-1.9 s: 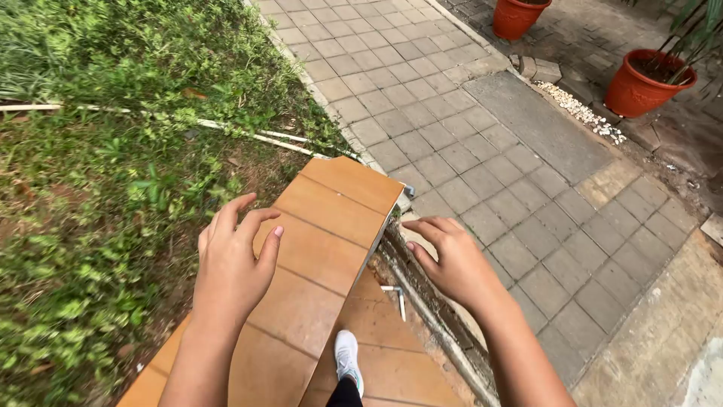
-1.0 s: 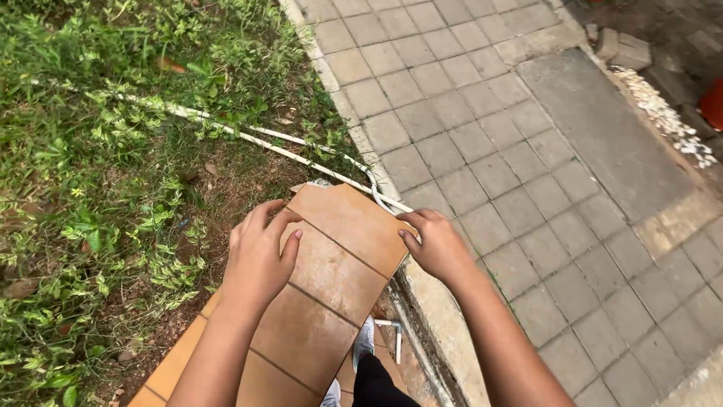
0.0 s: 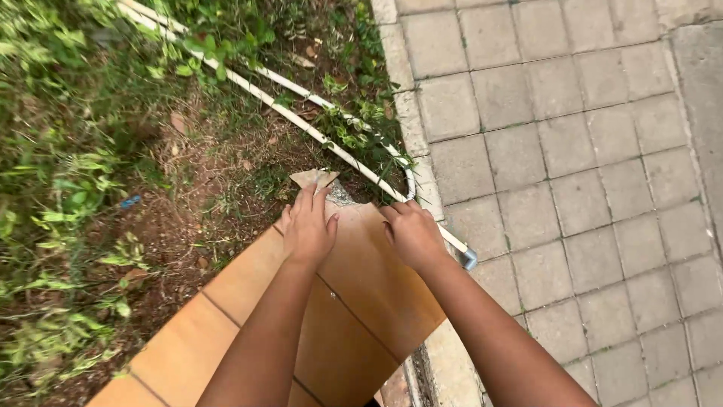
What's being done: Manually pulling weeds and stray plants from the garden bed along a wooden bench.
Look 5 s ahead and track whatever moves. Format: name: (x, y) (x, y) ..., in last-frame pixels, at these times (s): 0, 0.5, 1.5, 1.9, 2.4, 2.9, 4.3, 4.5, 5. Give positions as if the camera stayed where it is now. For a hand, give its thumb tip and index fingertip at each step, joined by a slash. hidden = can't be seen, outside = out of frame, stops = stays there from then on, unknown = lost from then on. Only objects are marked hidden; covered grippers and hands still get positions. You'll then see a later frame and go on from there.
bunch of green leafy weeds: (384, 156) (384, 156) (384, 156) (386, 175) (362, 190) (365, 183) (372, 175) (370, 173) (382, 187)
left hand: (336, 217)/(324, 187) (336, 197)/(325, 178) (337, 201)/(322, 176) (338, 202)/(324, 177) (340, 202)/(324, 175) (339, 203)/(318, 174) (339, 202)/(322, 176) stops
right hand: (387, 225)/(382, 211) (380, 197)/(377, 186) (380, 162)/(381, 136) (388, 178)/(389, 178) (366, 197)/(366, 193) (376, 196)/(371, 186) (384, 182)/(386, 175) (377, 176)/(381, 190) (395, 196)/(387, 189)

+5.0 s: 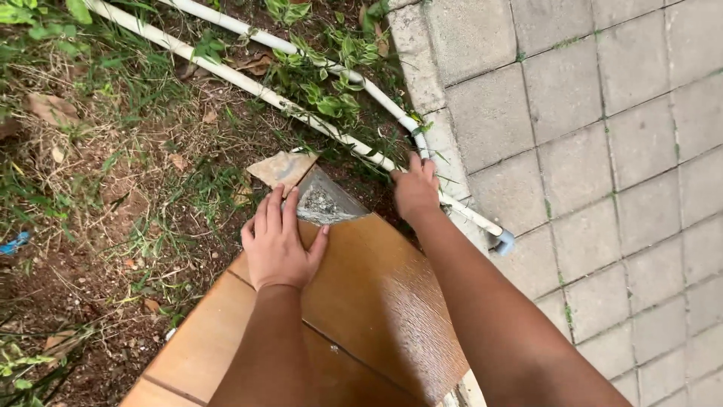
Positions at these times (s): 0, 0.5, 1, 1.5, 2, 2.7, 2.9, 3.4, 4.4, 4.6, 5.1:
bunch of green leafy weeds: (380, 153) (380, 144) (346, 166) (348, 171) (341, 153) (325, 144) (309, 140) (300, 218) hidden hidden hidden
left hand: (325, 228)/(292, 189) (326, 225)/(297, 189) (324, 228)/(296, 192) (322, 226)/(294, 191) (320, 228)/(292, 194) (322, 227)/(294, 193) (321, 230)/(292, 195) (303, 252)/(245, 201) unknown
right hand: (405, 187)/(391, 175) (399, 172)/(399, 156) (361, 193)/(361, 175) (371, 207)/(372, 204) (369, 175)/(367, 166) (346, 171)/(345, 159) (323, 167)/(330, 157) (320, 257)/(330, 240) unknown

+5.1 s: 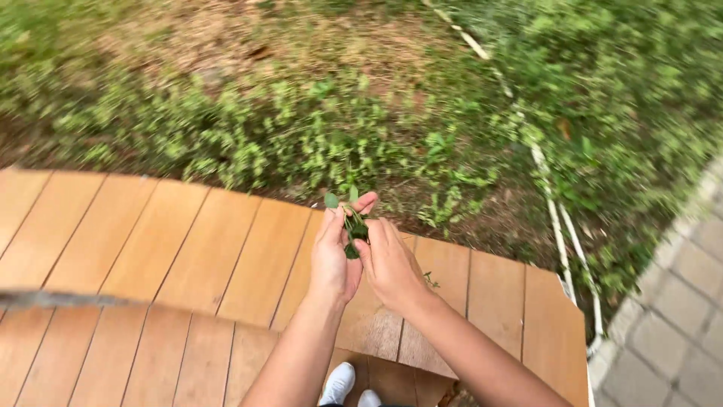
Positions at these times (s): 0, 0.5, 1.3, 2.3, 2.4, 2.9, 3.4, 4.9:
bunch of green leafy weeds: (351, 223) (219, 267) outside outside outside outside outside (104, 217)
left hand: (337, 207)/(354, 201) (181, 261)/(198, 256) outside outside outside outside outside (92, 205)/(100, 207)
right hand: (358, 241)/(363, 228) (248, 272)/(253, 263) outside outside outside outside outside (115, 227)/(118, 212)

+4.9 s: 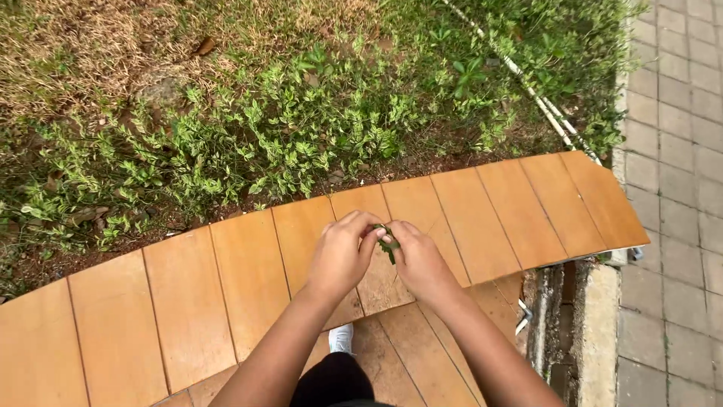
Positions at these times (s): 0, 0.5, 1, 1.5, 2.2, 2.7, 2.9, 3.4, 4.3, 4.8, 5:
bunch of green leafy weeds: (385, 239) (365, 170) (362, 156) (357, 150) (339, 157) (330, 164) hidden hidden (336, 179) (339, 179) (342, 184)
left hand: (381, 230)/(379, 230) (355, 162)/(353, 163) (353, 153)/(350, 156) (337, 149)/(336, 152) (314, 156)/(313, 155) (309, 158)/(309, 154) (309, 163)/(310, 156) (309, 167)/(310, 159) (307, 170)/(308, 163) (302, 173)/(303, 168) (300, 175)/(300, 167)
right hand: (392, 245)/(383, 230) (374, 178)/(377, 169) (373, 158)/(374, 150) (371, 147)/(368, 141) (349, 160)/(348, 161) (340, 159)/(337, 158) (343, 161)/(340, 161) (342, 164)/(342, 166) (350, 174)/(346, 173) (358, 176)/(348, 175) (358, 178)/(356, 179)

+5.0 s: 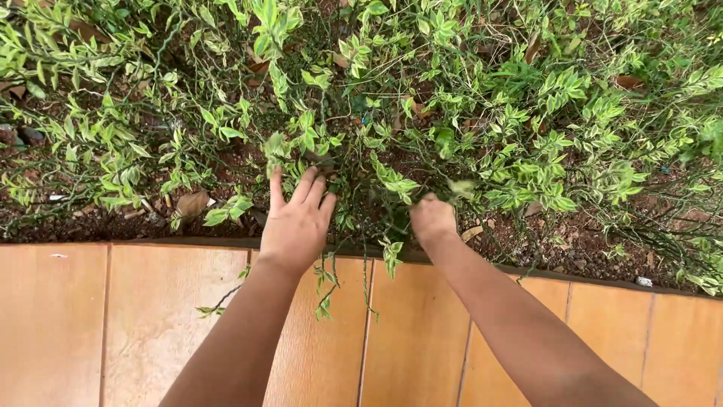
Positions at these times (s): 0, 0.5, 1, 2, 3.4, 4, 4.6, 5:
bunch of green leafy weeds: (394, 213) (387, 220) (467, 317) hidden hidden hidden hidden hidden
left hand: (318, 215)/(326, 194) (318, 231)/(324, 208) (429, 375)/(434, 324) unknown
right hand: (427, 219)/(423, 213) (423, 228)/(414, 210) (519, 303)/(522, 287) unknown

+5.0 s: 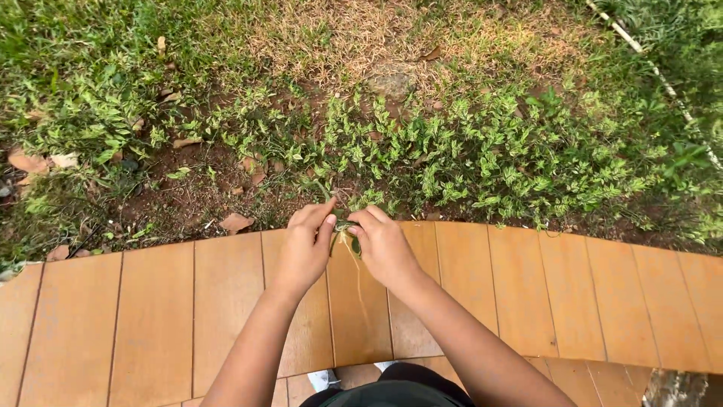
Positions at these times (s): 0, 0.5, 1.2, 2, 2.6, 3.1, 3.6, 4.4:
bunch of green leafy weeds: (342, 227) (344, 221) (359, 159) (353, 155) (349, 159) (347, 156) (332, 145) (313, 110)
left hand: (333, 218)/(334, 199) (332, 211)/(339, 204) (347, 156)/(347, 165) (355, 158)/(348, 155) (351, 163)/(347, 160) (351, 161)/(346, 157) (345, 156)/(340, 148) (314, 129)/(312, 96)
right hand: (356, 229)/(351, 221) (349, 210)/(342, 202) (369, 161)/(372, 141) (383, 177)/(381, 169) (385, 172)/(387, 172) (387, 159)/(386, 153) (385, 144)/(385, 142) (400, 115)/(396, 104)

